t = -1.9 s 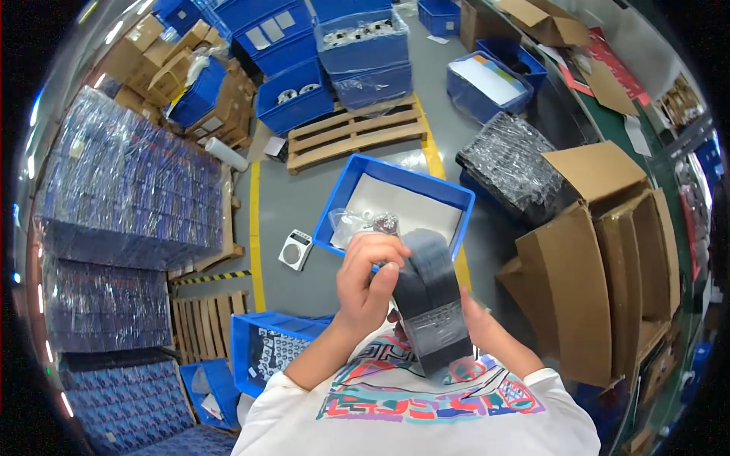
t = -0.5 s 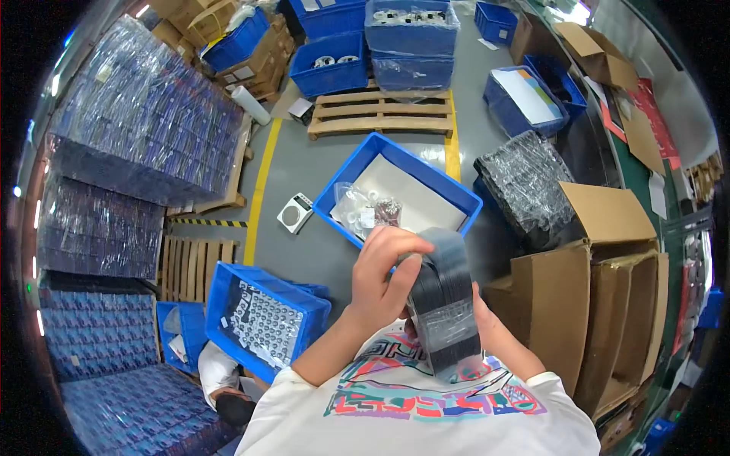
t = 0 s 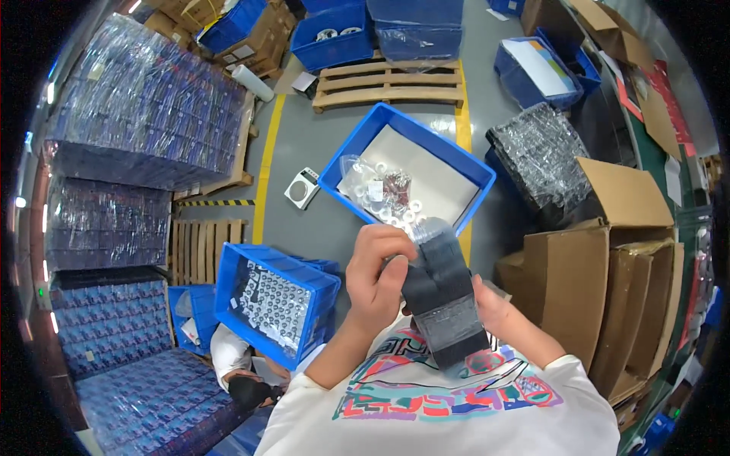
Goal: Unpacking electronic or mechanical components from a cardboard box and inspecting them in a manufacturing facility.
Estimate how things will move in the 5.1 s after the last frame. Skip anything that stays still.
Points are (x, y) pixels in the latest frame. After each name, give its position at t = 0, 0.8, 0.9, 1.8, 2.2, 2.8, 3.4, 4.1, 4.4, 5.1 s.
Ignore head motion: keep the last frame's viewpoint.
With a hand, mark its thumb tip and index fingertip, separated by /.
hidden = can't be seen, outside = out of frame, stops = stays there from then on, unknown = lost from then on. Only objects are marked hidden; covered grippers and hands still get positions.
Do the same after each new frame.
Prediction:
plastic-wrapped stack of dark gray plates: (444, 300) (407, 308) (408, 308) (437, 297) (429, 297) (424, 295) (462, 283) (497, 288) (477, 276) (450, 250)
left hand: (404, 256)/(410, 253) (354, 278)/(363, 273) (354, 278)/(363, 273) (392, 256)/(399, 238) (382, 263)/(390, 245) (375, 263)/(381, 250) (427, 238)/(432, 229) (510, 224)/(515, 218) (485, 204)/(497, 197) (436, 180)/(441, 182)
right hand: (478, 273)/(415, 283) (435, 278)/(382, 296) (435, 278)/(382, 296) (464, 265)/(404, 282) (455, 266)/(400, 283) (445, 265)/(394, 278) (487, 260)/(427, 269) (524, 279)/(468, 254) (518, 272)/(450, 240) (479, 240)/(421, 234)

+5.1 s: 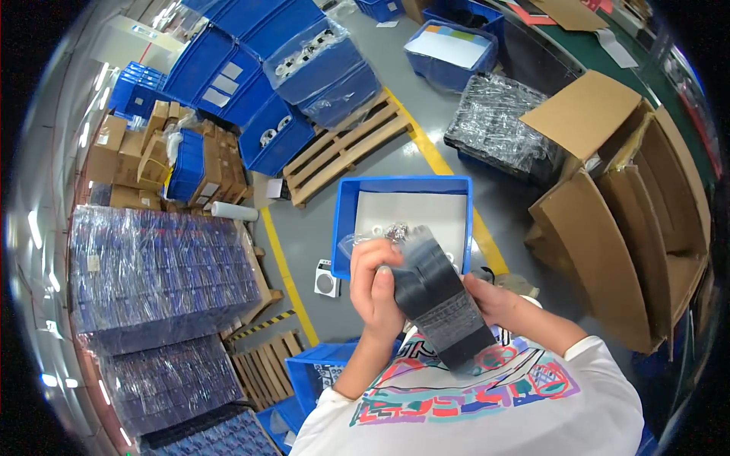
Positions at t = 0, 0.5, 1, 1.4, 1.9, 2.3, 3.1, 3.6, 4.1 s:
plastic-wrapped stack of dark gray plates: (439, 299) (506, 299) (581, 324) (596, 314) (600, 310) (599, 307) (597, 313) stops
left hand: (385, 269)/(397, 259) (512, 234)/(514, 240) (618, 276)/(610, 279) (623, 261)/(617, 267) (632, 255)/(623, 263) (632, 255)/(622, 262) (630, 262)/(621, 264) stops
right hand: (464, 272)/(421, 289) (527, 284)/(483, 279) (590, 323)/(559, 300) (601, 313)/(577, 295) (607, 311)/(570, 294) (601, 307)/(575, 292) (606, 310)/(574, 291) stops

